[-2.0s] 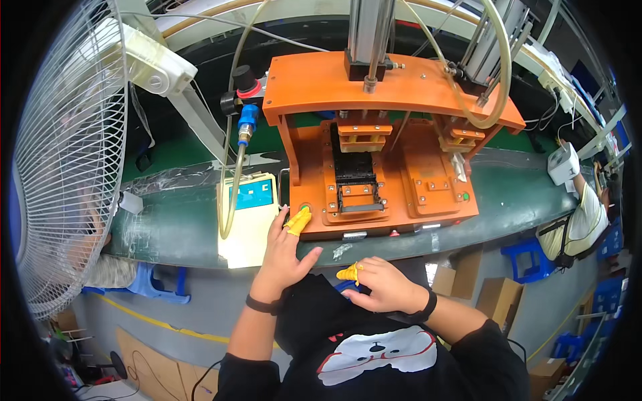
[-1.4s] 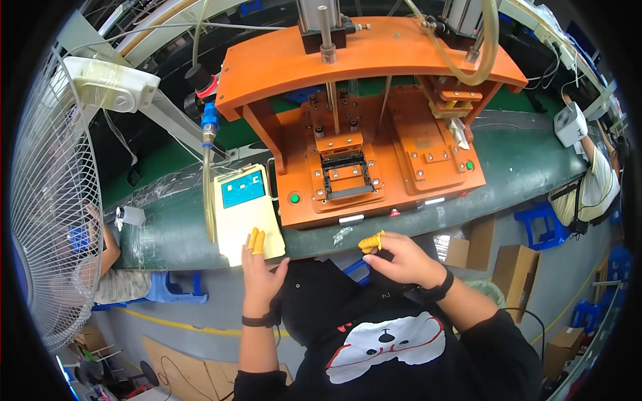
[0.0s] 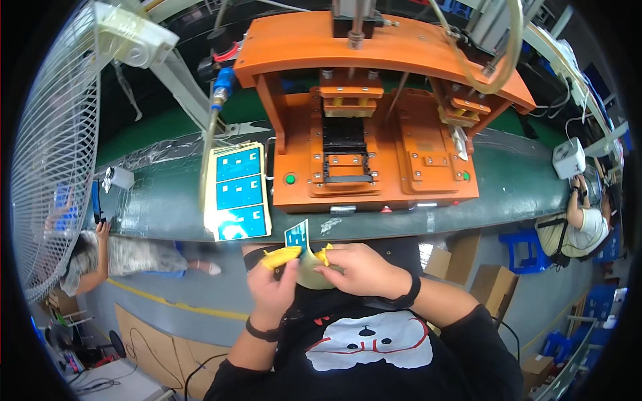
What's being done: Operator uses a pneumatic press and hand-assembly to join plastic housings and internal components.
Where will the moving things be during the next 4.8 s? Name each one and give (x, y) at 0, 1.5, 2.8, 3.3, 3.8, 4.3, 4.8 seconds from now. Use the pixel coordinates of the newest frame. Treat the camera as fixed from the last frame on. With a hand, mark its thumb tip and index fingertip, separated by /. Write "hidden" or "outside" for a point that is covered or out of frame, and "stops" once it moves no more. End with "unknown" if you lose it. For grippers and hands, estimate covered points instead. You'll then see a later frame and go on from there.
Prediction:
black plastic housing: (345, 148) (357, 146) (480, 160) (483, 173) (480, 174) (482, 179) (478, 161)
black plastic housing: hidden hidden hidden hidden (180, 124) (163, 158) (174, 179)
blue adhesive film: (297, 237) (320, 236) (336, 138) (344, 137) stops
left hand: (295, 263)/(291, 254) (294, 219)/(295, 203) (325, 114)/(327, 97) (198, 214)/(203, 210) (195, 129)/(189, 132) (153, 186)/(151, 185) (163, 217)/(155, 215)
right hand: (320, 273)/(328, 268) (362, 184)/(366, 177) (485, 191)/(480, 192) (483, 194)/(476, 200) (484, 197)/(478, 203) (478, 195)/(473, 198) (484, 186)/(479, 189)

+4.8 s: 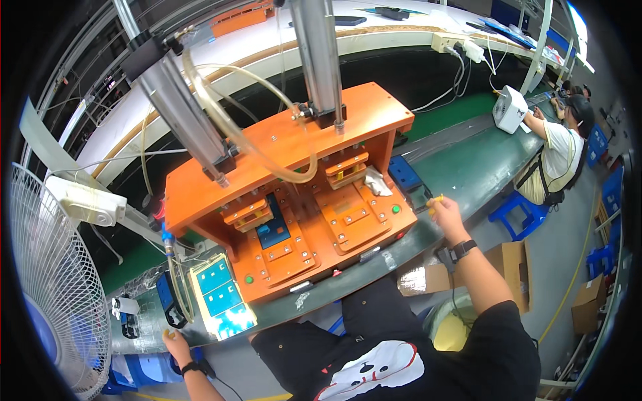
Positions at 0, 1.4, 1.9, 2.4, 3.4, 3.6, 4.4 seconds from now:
black plastic housing: hidden (429, 247) (271, 240) (269, 237) (278, 247) stops
blue adhesive film: (233, 321) (233, 321) (233, 321) (233, 321) (233, 321) (234, 322) (173, 330)
left hand: (174, 334)/(166, 333) (315, 326)/(316, 319) (294, 346)/(292, 340) (296, 343)/(294, 336) (255, 323)/(238, 313) (263, 324)/(243, 314) (172, 338)/(165, 331)
right hand: (429, 199)/(426, 204) (482, 253)/(471, 238) (302, 267)/(287, 266) (288, 276)/(281, 248) (282, 329)/(268, 313) (271, 328)/(258, 310) (271, 336)/(264, 323)

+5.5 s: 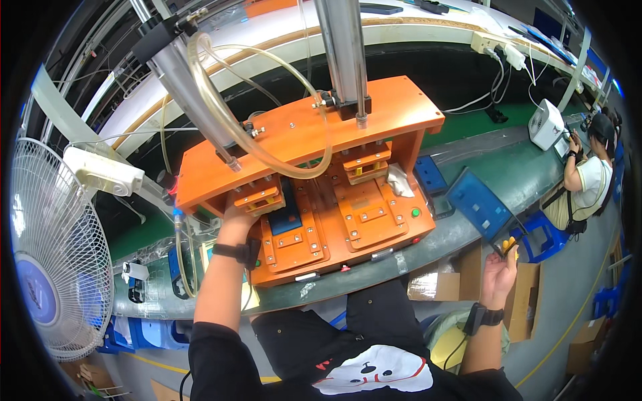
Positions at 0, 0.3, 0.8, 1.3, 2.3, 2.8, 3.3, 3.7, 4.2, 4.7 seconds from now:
black plastic housing: (487, 211) (497, 207) (464, 175) (462, 178) (441, 175) (444, 180) (439, 182) (439, 178) stops
left hand: (265, 195)/(261, 179) (270, 194)/(267, 183) (273, 202)/(263, 192) (273, 254)/(269, 238) (272, 256)/(268, 242) (279, 257)/(273, 244) (282, 256)/(274, 243) (278, 256)/(271, 242) (270, 253)/(266, 239) (267, 252)/(261, 238)
right hand: (516, 248)/(512, 240) (507, 242)/(502, 238) (484, 202)/(479, 202) (452, 205)/(466, 202) (433, 204)/(446, 204) (440, 200)/(446, 202) (438, 201)/(446, 207) (436, 203)/(443, 207) (439, 200)/(447, 206) (441, 200)/(443, 199)

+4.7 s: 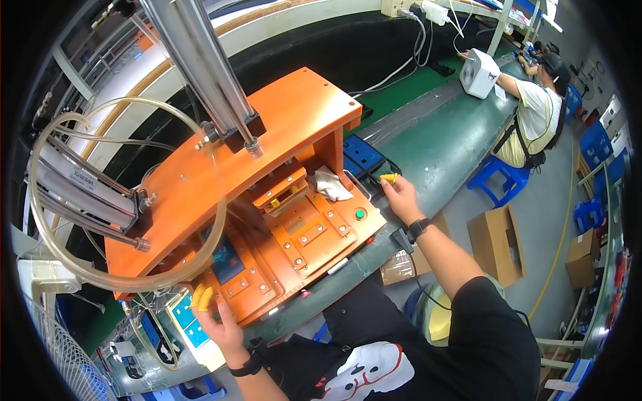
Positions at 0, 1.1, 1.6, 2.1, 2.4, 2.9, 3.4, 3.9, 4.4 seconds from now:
black plastic housing: hidden hidden hidden (370, 132) (440, 220) (228, 294) (217, 277) (226, 285) (226, 285)
left hand: (219, 305)/(208, 292) (213, 313)/(204, 300) (213, 319)/(206, 305) (222, 309)/(211, 297) (223, 302)/(212, 291) (222, 297)/(210, 288) (221, 301)/(210, 291) (232, 324)/(220, 313) (227, 327)/(207, 321)
right hand: (381, 183)/(382, 181) (386, 180)/(389, 175) (329, 135)/(325, 122) (381, 132)/(378, 126) (480, 208)/(472, 204) (278, 320)/(276, 321) (252, 308)/(226, 283) (282, 359)/(263, 347) (269, 362)/(260, 355)

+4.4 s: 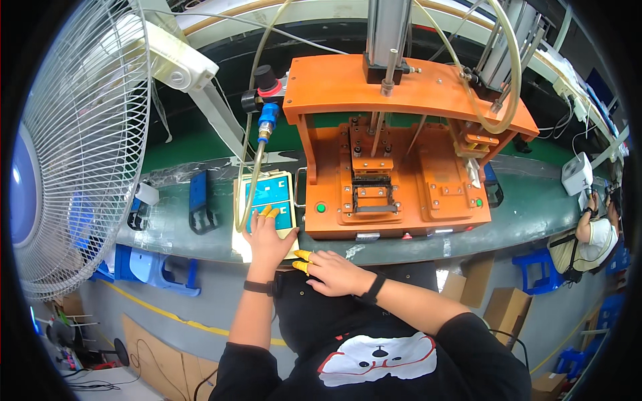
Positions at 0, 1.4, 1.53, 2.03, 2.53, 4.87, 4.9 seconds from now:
black plastic housing: (372, 187) (378, 180) (386, 179) (528, 230) (529, 203) (500, 174) (500, 174)
blue adhesive film: (271, 216) (273, 284) (312, 271) (354, 185) (354, 164) (370, 170) (370, 170)
left hand: (292, 230)/(276, 213) (242, 280)/(232, 261) (282, 260)/(278, 240) (339, 153)/(335, 138) (332, 129)/(332, 119) (338, 216)/(329, 185) (338, 216)/(329, 185)
right hand: (312, 284)/(309, 273) (380, 217)/(385, 205) (390, 207)/(398, 205) (548, 270)/(545, 260) (532, 245)/(528, 238) (498, 172)/(503, 162) (487, 166)/(490, 154)

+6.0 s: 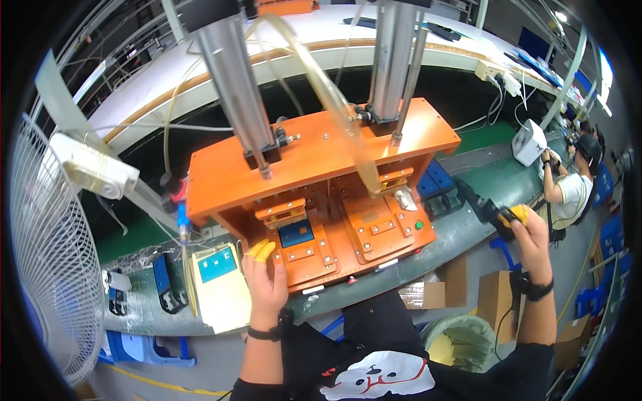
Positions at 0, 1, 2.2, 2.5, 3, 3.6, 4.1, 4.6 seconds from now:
black plastic housing: (483, 208) (293, 242) (299, 246) stops
blue adhesive film: (217, 265) (217, 265) (217, 265) (217, 265) (241, 307) (274, 324) (295, 338) (314, 324)
yellow backing sheet: (223, 290) (223, 290) (223, 290) (223, 291) (248, 332) (286, 343) (449, 290) (445, 352)
left hand: (279, 265)/(271, 249) (252, 261)/(255, 247) (264, 318)/(249, 306) (246, 313)/(240, 307) (270, 356)/(267, 353) (282, 345)/(273, 338) (257, 335)/(260, 317) (285, 326)/(285, 317)
right hand: (512, 222)/(506, 219) (307, 277)/(303, 249) (325, 327)/(324, 317) (325, 327)/(321, 318) (272, 324)/(270, 325) (295, 346)/(296, 343) (457, 296)/(454, 291) (464, 333)/(462, 335)

